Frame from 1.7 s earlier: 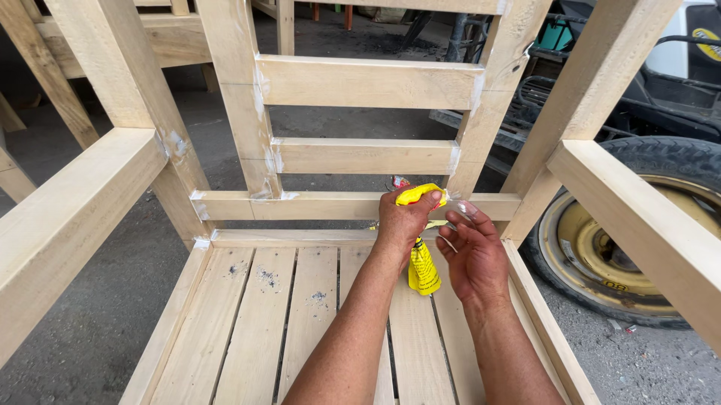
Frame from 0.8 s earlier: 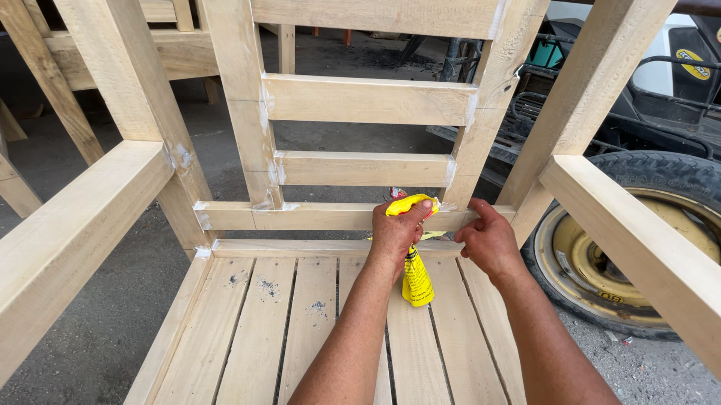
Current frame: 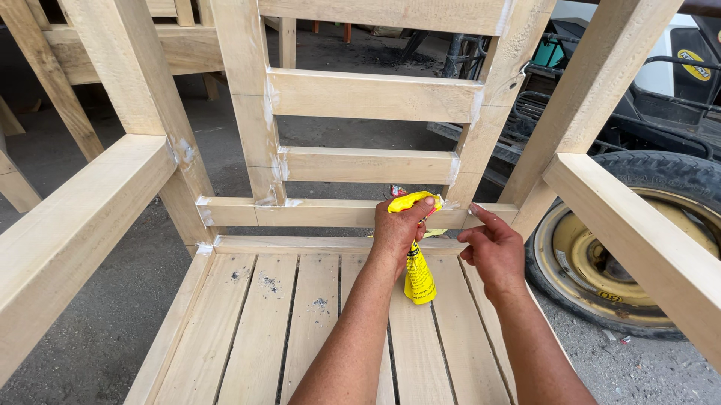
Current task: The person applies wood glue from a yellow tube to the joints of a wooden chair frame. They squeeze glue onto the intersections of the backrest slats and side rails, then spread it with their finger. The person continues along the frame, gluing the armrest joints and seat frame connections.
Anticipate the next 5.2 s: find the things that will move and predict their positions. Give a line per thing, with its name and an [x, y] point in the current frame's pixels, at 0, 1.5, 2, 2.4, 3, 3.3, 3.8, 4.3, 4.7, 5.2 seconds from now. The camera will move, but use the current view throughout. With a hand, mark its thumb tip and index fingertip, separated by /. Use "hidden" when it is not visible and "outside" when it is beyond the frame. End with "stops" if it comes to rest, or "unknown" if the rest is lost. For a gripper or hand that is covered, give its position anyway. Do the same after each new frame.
yellow glue tube: [417, 239] [432, 243] [458, 245] [474, 246] [466, 248] [464, 247] [457, 250] [452, 251] [462, 257] [479, 263]
left hand: [434, 200]/[432, 203] [453, 201]/[450, 207] [481, 202]/[477, 207] [497, 203]/[492, 209] [497, 206]/[487, 204] [489, 205]/[481, 202] [484, 207]/[466, 203] [482, 206]/[465, 203] [492, 211]/[476, 209] [512, 212]/[497, 213]
right hand: [471, 236]/[471, 209] [457, 249]/[502, 202] [491, 256]/[502, 210] [500, 263]/[525, 204] [504, 247]/[499, 213] [506, 246]/[500, 215] [512, 252]/[510, 221] [491, 273]/[505, 218] [497, 277]/[502, 224] [520, 281]/[519, 229]

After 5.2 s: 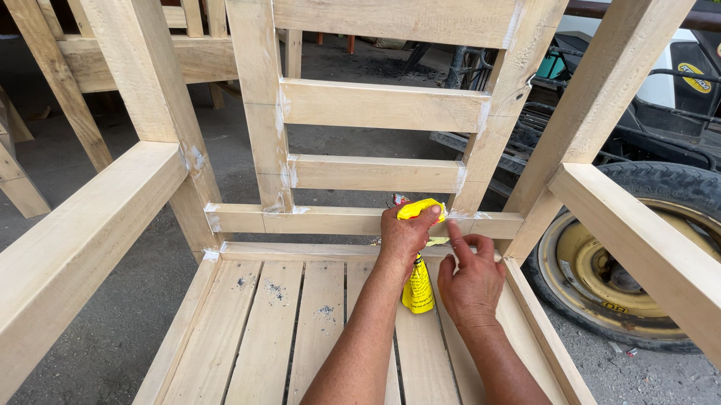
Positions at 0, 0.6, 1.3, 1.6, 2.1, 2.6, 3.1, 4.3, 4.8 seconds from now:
yellow glue tube: [418, 247] [403, 249] [408, 252] [410, 254] [418, 254] [473, 259] [469, 269] [459, 261] [452, 256]
left hand: [440, 208]/[433, 209] [424, 210]/[418, 210] [429, 211]/[423, 212] [433, 213]/[427, 214] [434, 209]/[433, 213] [491, 243]/[486, 212] [486, 241]/[493, 228] [481, 218]/[474, 212] [476, 213]/[470, 209]
right hand: [451, 262]/[449, 221] [447, 265]/[450, 227] [438, 265]/[451, 218] [435, 269]/[441, 221] [444, 258]/[460, 216] [454, 273]/[457, 256] [525, 261]/[521, 232] [509, 249]/[500, 228] [548, 245]/[536, 209]

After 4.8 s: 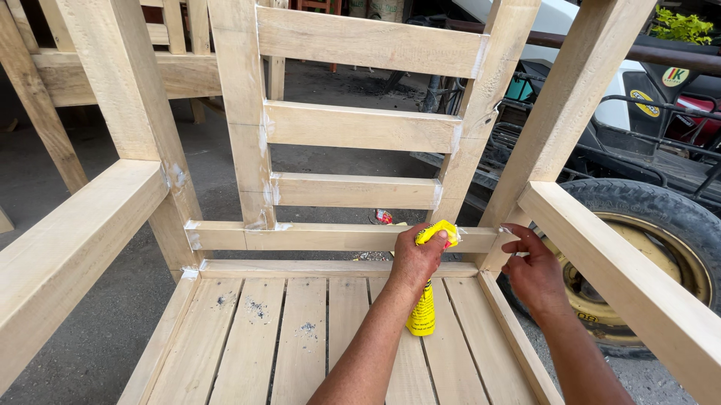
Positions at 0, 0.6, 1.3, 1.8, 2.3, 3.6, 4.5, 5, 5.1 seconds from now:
yellow glue tube: [426, 272] [436, 275] [427, 269] [446, 268] [438, 276] [422, 280] [425, 283] stops
left hand: [447, 233]/[443, 228] [455, 238]/[449, 234] [446, 232]/[447, 234] [466, 230]/[463, 228] [458, 237]/[458, 238] [441, 241]/[442, 241] [445, 243]/[448, 245] stops
right hand: [513, 261]/[502, 228] [502, 273]/[487, 241] [489, 280]/[480, 240] [495, 291]/[505, 246] [480, 298]/[494, 250] [450, 313]/[474, 268] [452, 312]/[482, 270] stops

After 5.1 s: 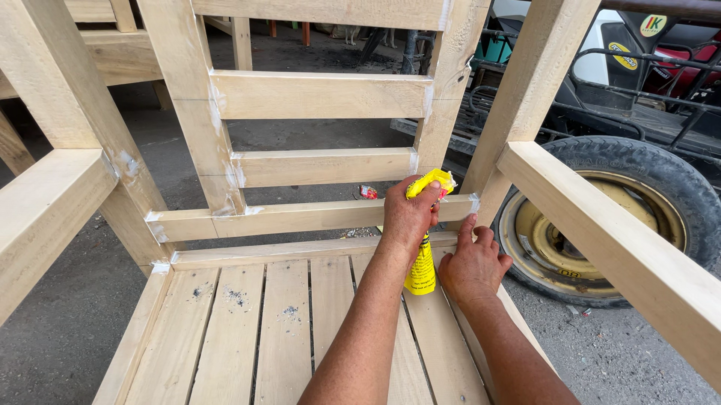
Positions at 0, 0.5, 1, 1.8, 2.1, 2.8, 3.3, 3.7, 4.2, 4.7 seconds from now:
left hand: [439, 183]/[440, 184] [439, 183]/[439, 184] [439, 183]/[440, 185] [436, 183]/[436, 179] [437, 185]/[435, 182] [440, 182]/[440, 180] [448, 177]/[449, 185] [445, 178]/[442, 180] [442, 172]/[436, 177] [438, 172]/[423, 175]
right hand: [450, 259]/[474, 216] [452, 259]/[475, 216] [458, 249]/[487, 202] [462, 213]/[523, 143] [466, 206]/[526, 135] [475, 215]/[506, 144] [471, 198]/[487, 180] [473, 214]/[462, 188] [469, 213]/[459, 186] [490, 201]/[527, 142]

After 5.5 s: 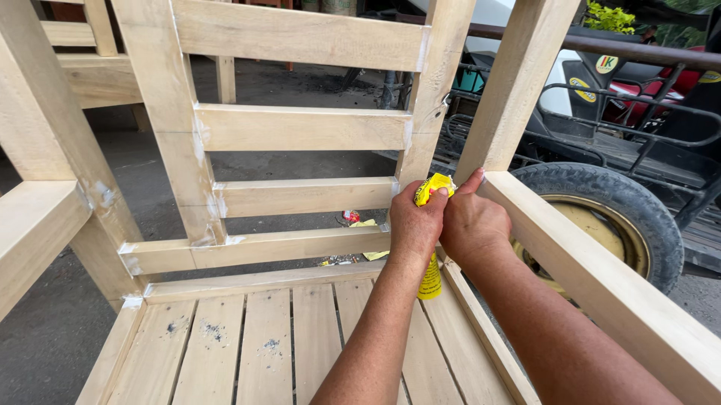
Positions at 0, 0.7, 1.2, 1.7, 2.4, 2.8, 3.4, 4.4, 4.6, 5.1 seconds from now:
yellow glue tube: [430, 231] [418, 229] [421, 232] [425, 234] [427, 241] [431, 242] [434, 244] [479, 265] [467, 269] [440, 253]
left hand: [445, 189]/[438, 189] [433, 186]/[421, 181] [439, 189]/[425, 183] [441, 192]/[429, 185] [445, 199]/[437, 192] [451, 202]/[439, 195] [454, 205]/[438, 196] [500, 209]/[479, 210] [490, 214]/[479, 223] [459, 207]/[450, 213]
right hand: [451, 227]/[483, 171] [461, 231]/[474, 193] [469, 236]/[485, 190] [470, 245]/[483, 197] [465, 242]/[492, 188] [466, 229]/[517, 182] [476, 248]/[499, 195] [531, 253]/[516, 227] [522, 257]/[507, 232] [484, 250]/[474, 223]

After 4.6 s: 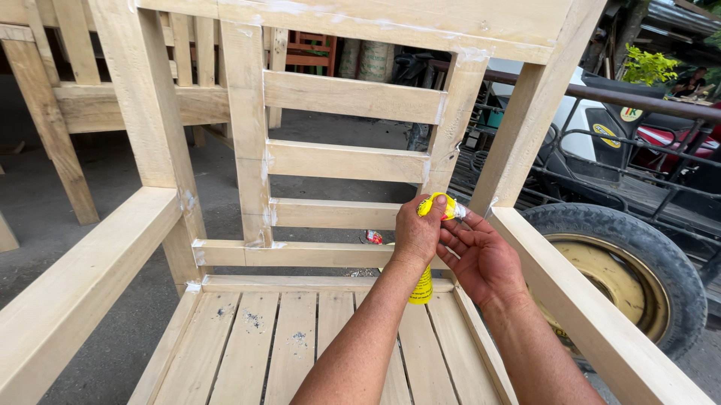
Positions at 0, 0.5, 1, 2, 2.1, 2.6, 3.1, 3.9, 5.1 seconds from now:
yellow glue tube: [427, 241] [407, 228] [409, 219] [402, 231] [402, 233] [402, 240] [399, 243] [391, 248] [380, 250]
left hand: [444, 195]/[440, 206] [422, 190]/[419, 198] [422, 181]/[413, 188] [413, 196]/[408, 200] [413, 197]/[407, 201] [413, 205]/[405, 207] [411, 208]/[402, 208] [403, 214]/[394, 213] [392, 217]/[385, 217]
right hand: [465, 228]/[457, 210] [438, 224]/[434, 204] [455, 194]/[458, 167] [440, 198]/[439, 174] [441, 203]/[439, 177] [447, 221]/[444, 184] [438, 231]/[435, 187] [428, 220]/[435, 186] [423, 235]/[414, 201]

